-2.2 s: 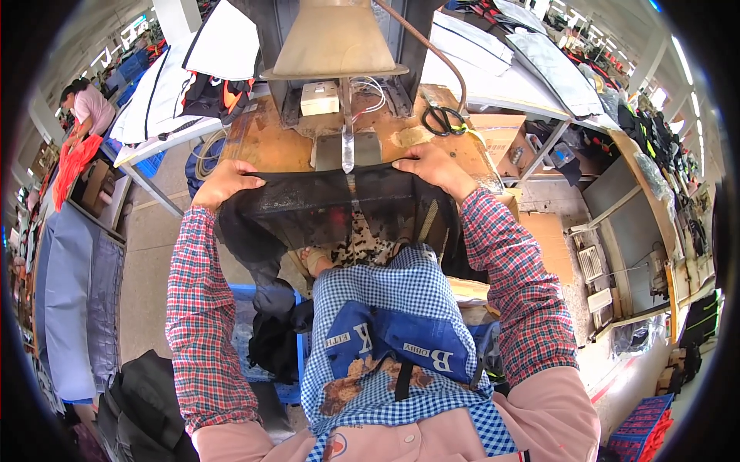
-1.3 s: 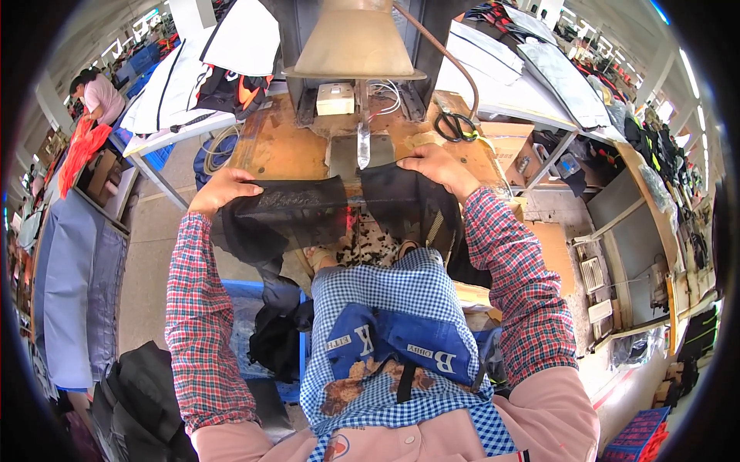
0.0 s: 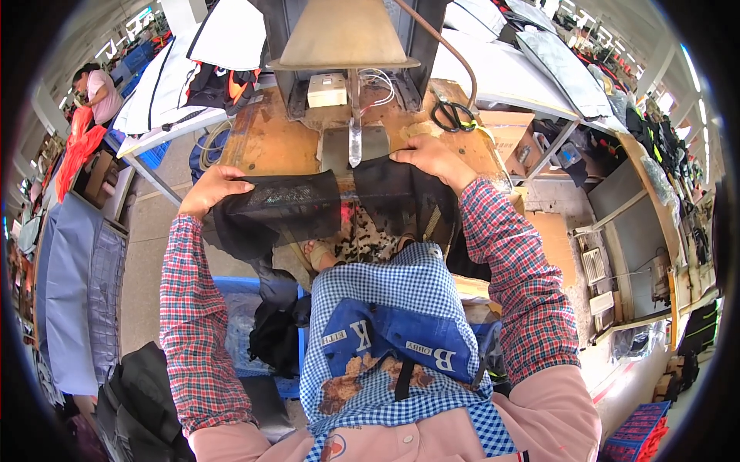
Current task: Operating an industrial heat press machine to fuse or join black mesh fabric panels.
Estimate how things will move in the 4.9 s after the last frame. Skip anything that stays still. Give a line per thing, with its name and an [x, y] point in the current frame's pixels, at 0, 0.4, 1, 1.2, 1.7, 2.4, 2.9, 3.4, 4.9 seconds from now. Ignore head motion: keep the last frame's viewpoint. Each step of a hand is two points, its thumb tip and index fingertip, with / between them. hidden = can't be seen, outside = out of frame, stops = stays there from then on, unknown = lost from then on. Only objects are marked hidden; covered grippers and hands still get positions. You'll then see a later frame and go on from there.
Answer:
long black mesh fabric: [275, 209] [275, 209] [272, 213] [281, 234] [306, 294] [383, 293] [329, 209] [330, 200] [334, 201]
black mesh panel: [405, 198] [404, 198] [439, 198] [515, 193] hidden hidden hidden hidden hidden
left hand: [251, 188]/[247, 186] [249, 188]/[245, 186] [248, 195]/[245, 192] [257, 235]/[256, 233] [322, 294]/[317, 282] [329, 322]/[342, 301] [261, 202]/[256, 204] [264, 179]/[263, 175] [264, 185]/[263, 184]
right hand: [393, 156]/[396, 155] [393, 157]/[396, 156] [441, 163]/[441, 154] [525, 140]/[530, 136] [325, 233]/[315, 230] [534, 197]/[529, 192] [417, 174]/[427, 174] [405, 161]/[418, 159] [407, 163]/[418, 159]

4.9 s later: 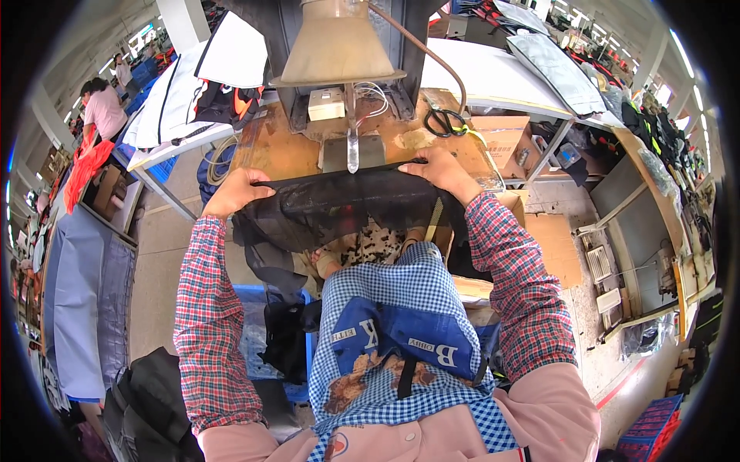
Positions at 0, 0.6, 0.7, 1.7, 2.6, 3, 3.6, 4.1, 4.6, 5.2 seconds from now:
long black mesh fabric: [335, 206] [335, 287] [361, 287] [323, 215] [321, 208] [318, 207] [317, 205] [288, 210] stops
left hand: [270, 193]/[269, 192] [367, 255]/[360, 242] [393, 255]/[384, 244] [258, 198]/[257, 197] [262, 180]/[262, 180] [261, 180]/[262, 180] [259, 181]/[258, 181] [252, 182]/[250, 181] [245, 190]/[246, 189] [246, 191]/[246, 191]
right hand: [402, 168]/[413, 164] [448, 214]/[445, 180] [434, 242]/[426, 209] [417, 166]/[424, 165] [393, 157]/[408, 156] [393, 157]/[408, 155] [393, 158]/[407, 156] [396, 155]/[408, 154] [390, 155]/[404, 154] [387, 156]/[403, 158]

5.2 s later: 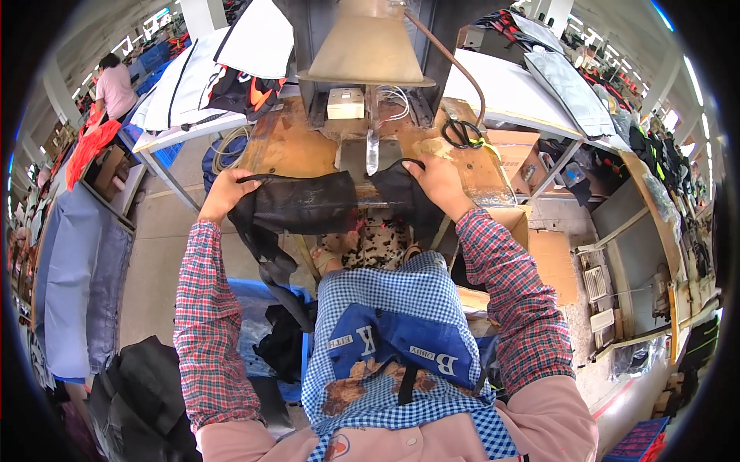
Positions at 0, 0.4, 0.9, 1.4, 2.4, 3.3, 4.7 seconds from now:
long black mesh fabric: [295, 206] [294, 207] [295, 205] [295, 206] [338, 293] [547, 259] [338, 214]
left hand: [257, 183]/[258, 183] [257, 184]/[258, 184] [257, 183]/[258, 183] [259, 184]/[259, 183] [338, 270]/[342, 259] [435, 308]/[421, 302] [269, 176]/[264, 176]
right hand: [405, 163]/[420, 166] [404, 164]/[420, 167] [405, 166]/[419, 166] [409, 166]/[420, 164] [360, 217]/[348, 208] [640, 175]/[632, 153] [412, 172]/[424, 174]

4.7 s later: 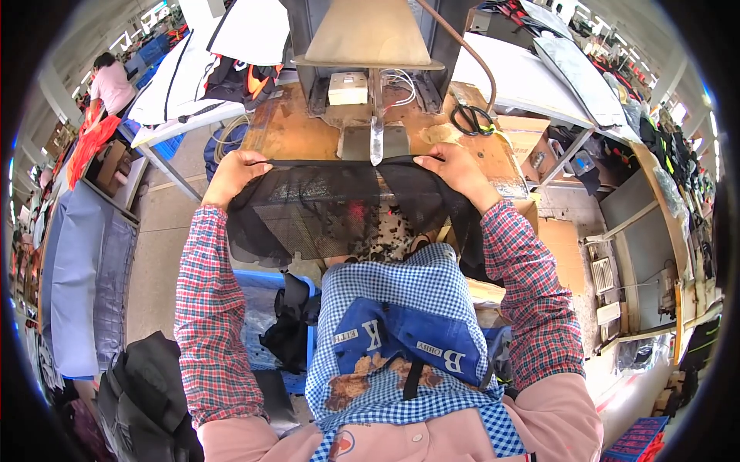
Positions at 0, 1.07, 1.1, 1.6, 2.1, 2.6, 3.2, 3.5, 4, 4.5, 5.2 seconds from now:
long black mesh fabric: [341, 206] [288, 212] [291, 212] [423, 297] [374, 247] [341, 206] [341, 199] [340, 199] [341, 201] [341, 202] [350, 240]
left hand: [267, 167]/[263, 168] [248, 182]/[242, 181] [248, 185]/[243, 184] [416, 295]/[396, 282] [280, 238]/[274, 239] [279, 171]/[271, 168] [282, 172]/[278, 171] [283, 172]/[279, 170] [283, 174]/[278, 172] [282, 178]/[276, 175] [320, 232]/[314, 222]
right hand: [419, 161]/[431, 163] [447, 160]/[453, 163] [459, 160]/[464, 164] [450, 272]/[440, 253] [463, 193]/[459, 195] [413, 165]/[422, 165] [411, 164]/[422, 162] [411, 164]/[422, 162] [410, 165]/[421, 162] [410, 166]/[418, 163] [415, 229]/[418, 218]

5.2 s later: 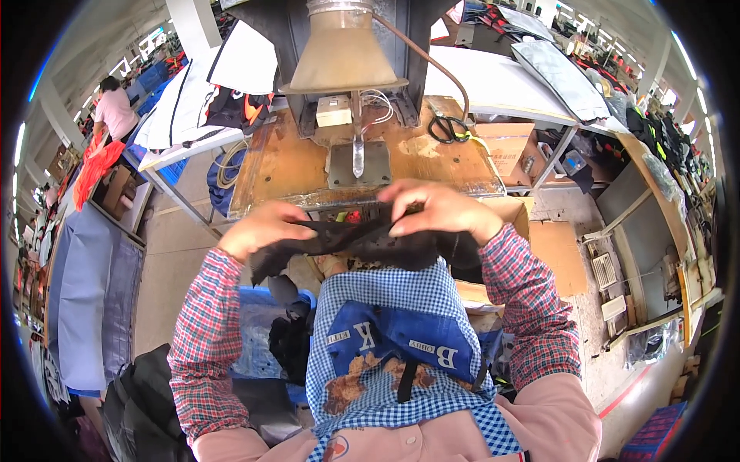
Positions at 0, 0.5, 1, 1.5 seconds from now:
long black mesh fabric: [335, 243] [337, 334] [298, 276] [290, 240]
black mesh panel: hidden [525, 235] [445, 225] [412, 209]
left hand: [310, 237]/[305, 230] [343, 295]/[351, 294] [299, 197]/[298, 201] [298, 180]/[297, 185]
right hand: [391, 228]/[394, 219] [560, 207]/[571, 187] [426, 193]/[432, 193] [405, 173]/[407, 174]

